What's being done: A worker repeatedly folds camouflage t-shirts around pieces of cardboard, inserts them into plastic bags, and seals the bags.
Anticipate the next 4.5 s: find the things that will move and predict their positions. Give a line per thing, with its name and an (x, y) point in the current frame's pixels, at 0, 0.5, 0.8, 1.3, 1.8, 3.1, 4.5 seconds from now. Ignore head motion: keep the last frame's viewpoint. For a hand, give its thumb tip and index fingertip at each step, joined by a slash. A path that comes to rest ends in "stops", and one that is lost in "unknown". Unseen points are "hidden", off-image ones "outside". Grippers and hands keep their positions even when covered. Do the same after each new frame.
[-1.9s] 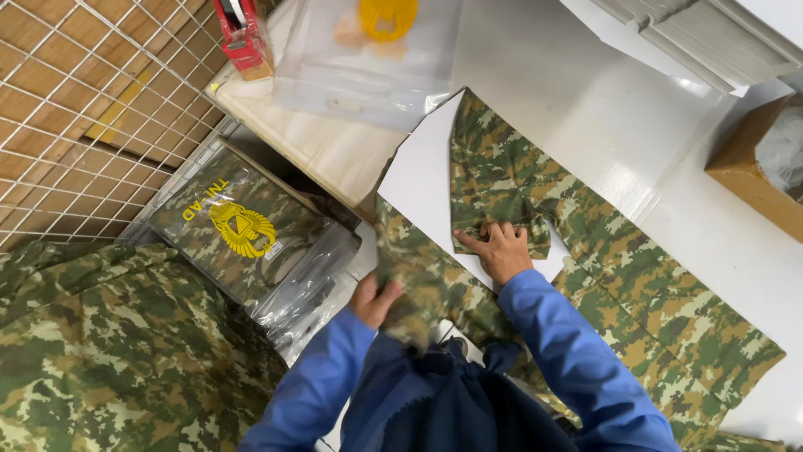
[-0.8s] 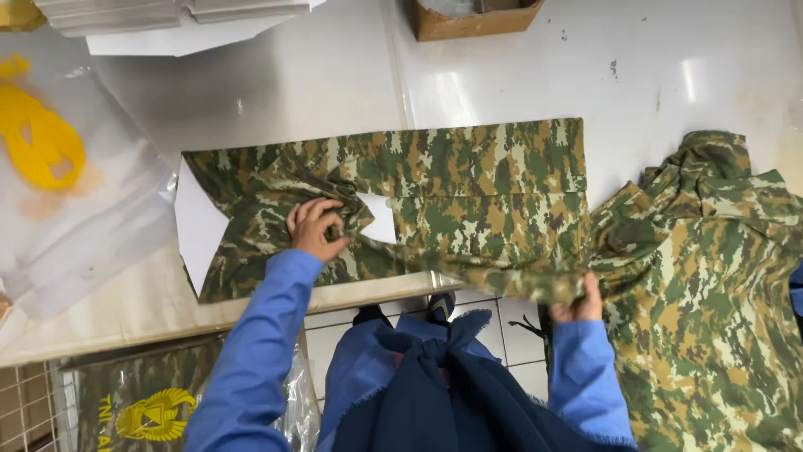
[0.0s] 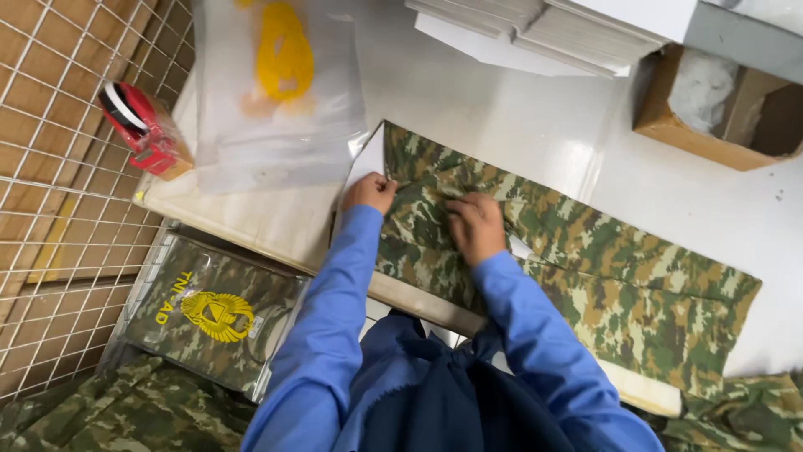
camouflage t-shirt: (546, 266) (539, 252) (544, 248) (542, 247) (513, 255) (492, 234) (520, 257)
white cardboard insert: (369, 161) (369, 158) (369, 161) (366, 168) (359, 170) (363, 164) (357, 186)
left hand: (397, 192)/(390, 194) (383, 198)/(380, 188) (392, 206)/(382, 194) (393, 207)/(384, 203) (385, 209)/(370, 200) (391, 207)/(380, 199) (522, 281)/(528, 246)
right hand: (458, 224)/(453, 212) (390, 188)/(397, 189) (404, 183)/(418, 183) (500, 176)/(510, 170) (701, 109)/(715, 99) (375, 196)/(375, 193) (694, 314)/(721, 331)

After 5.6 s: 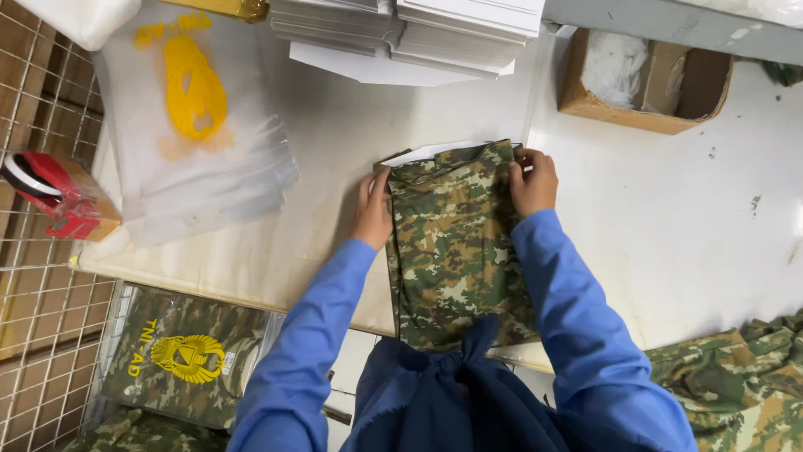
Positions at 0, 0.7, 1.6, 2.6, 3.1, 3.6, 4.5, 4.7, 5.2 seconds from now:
camouflage t-shirt: (458, 245) (467, 239) (470, 238) (494, 234) (492, 244) (486, 251) (487, 240) (489, 239) (467, 243)
white cardboard insert: (433, 151) (449, 141) (458, 143) (435, 154) stops
small clear plastic clip: hidden hidden hidden hidden (532, 143) (513, 147) hidden hidden hidden
left hand: (386, 216)/(394, 180) (398, 175)/(406, 169) (429, 166)/(426, 142) (511, 160)/(506, 154) (510, 160)/(510, 156) (512, 158)/(510, 152) (512, 159)/(515, 155) (516, 161)/(520, 149) (415, 182)/(400, 175)
right hand: (510, 167)/(516, 161) (507, 152)/(499, 140) (502, 145)/(511, 145) (669, 88)/(668, 105) (546, 144)/(541, 140) (519, 147)/(516, 142) (662, 95)/(660, 103) (653, 93)/(650, 101) (453, 139)/(447, 131)

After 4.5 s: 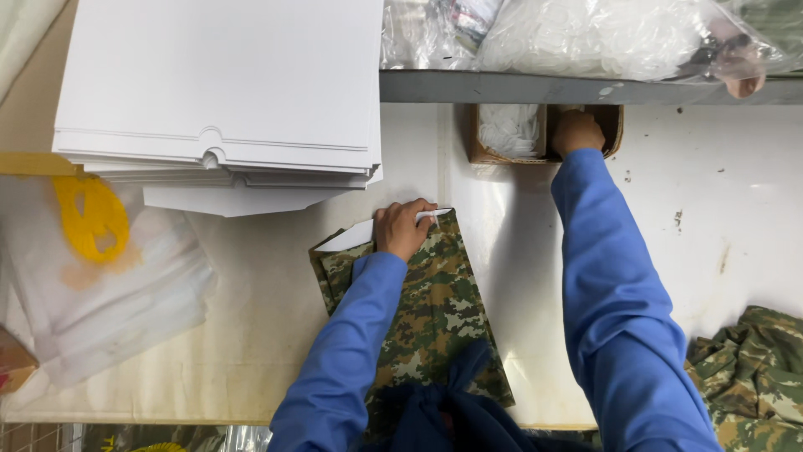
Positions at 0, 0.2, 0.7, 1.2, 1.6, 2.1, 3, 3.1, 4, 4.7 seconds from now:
camouflage t-shirt: (420, 311) (420, 313) (392, 329) (377, 337) (383, 328) (401, 323) outside (434, 408) (412, 325) (414, 337)
white cardboard insert: (351, 236) (348, 237) (345, 238) (331, 247) (391, 222) (369, 226) outside outside hidden hidden
clear plastic bag with yellow emblem: (100, 257) (100, 257) (100, 257) (100, 257) (100, 257) (100, 257) (100, 257) (100, 257) (75, 258) (100, 257)
small clear plastic clip: hidden hidden (350, 222) (316, 242) (317, 250) hidden hidden hidden hidden hidden
left hand: (430, 224)/(432, 218) (433, 227)/(434, 214) (335, 268)/(319, 263) (322, 263)/(316, 259) (322, 261)/(319, 256) (323, 257)/(316, 251) outside outside (159, 307)/(147, 298) (194, 298)/(191, 300)
right hand: (565, 132)/(566, 138) (556, 132)/(556, 137) (361, 223)/(352, 217) (318, 239)/(311, 237) (320, 245)/(312, 248) (428, 211)/(440, 213) (602, 415)/(496, 381) (601, 373)/(527, 373) (387, 332)/(378, 299) (305, 329)/(312, 300)

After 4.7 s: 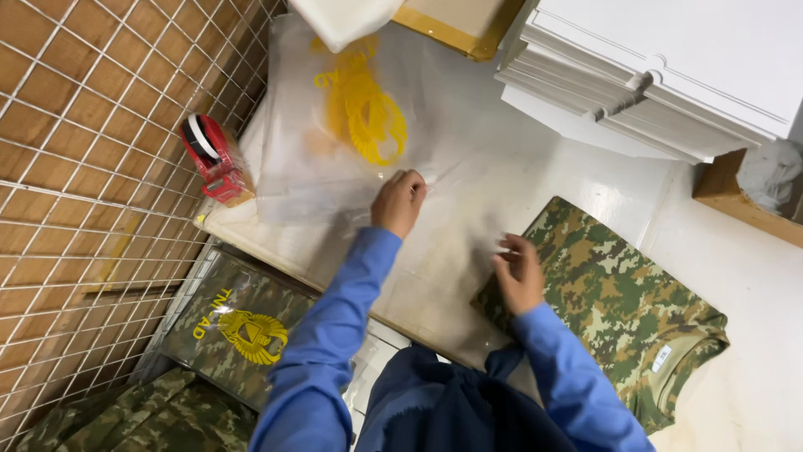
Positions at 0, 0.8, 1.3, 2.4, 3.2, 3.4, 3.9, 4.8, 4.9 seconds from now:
camouflage t-shirt: (602, 305) (602, 305) (602, 305) (584, 345) (598, 305) (593, 294) (576, 292) (520, 294) (520, 297)
clear plastic bag with yellow emblem: (374, 126) (387, 178) (393, 182) (456, 190) (467, 180) (466, 182) (454, 189) (524, 156) (523, 162)
left hand: (424, 193)/(419, 194) (422, 228)/(424, 234) (440, 240)/(438, 239) (478, 255)/(494, 240) (445, 281)/(434, 275) (459, 286)/(454, 288) (461, 292)/(454, 294) (455, 214)/(453, 217) (453, 228)/(452, 231)
right hand: (499, 264)/(513, 243) (445, 244)/(453, 240) (446, 245)/(450, 244) (571, 275)/(571, 271) (489, 321)/(479, 291) (485, 306)/(477, 280) (558, 258)/(559, 253) (587, 230)/(590, 239) (591, 238)/(591, 249)

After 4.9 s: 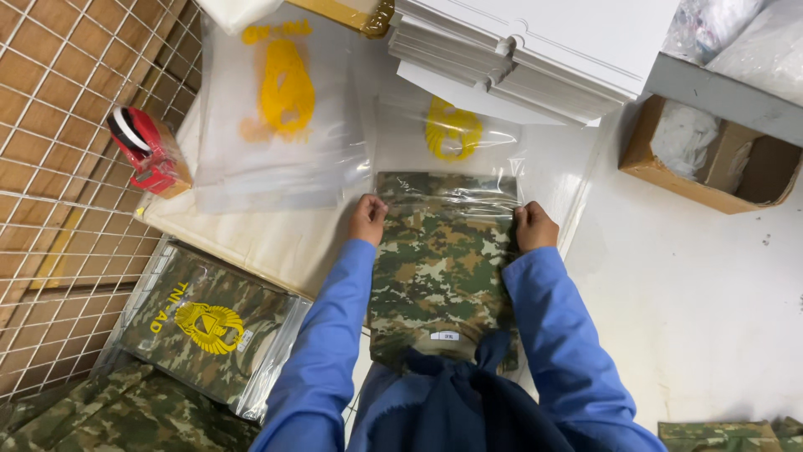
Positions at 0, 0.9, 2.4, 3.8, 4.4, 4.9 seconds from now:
camouflage t-shirt: (444, 270) (441, 204) (443, 237) (422, 283) (388, 327) (178, 365)
clear plastic bag with yellow emblem: (449, 138) (445, 218) (449, 244) (426, 294) (402, 326) (204, 362)
left hand: (384, 207)/(383, 210) (387, 326)/(382, 330) (416, 369)/(404, 361) (368, 389)/(361, 395) (357, 400)/(345, 376) (219, 404)/(195, 405)
right hand: (519, 211)/(521, 222) (538, 307)/(543, 317) (398, 356)/(406, 353) (486, 381)/(485, 382) (463, 354)/(470, 319) (248, 346)/(238, 330)

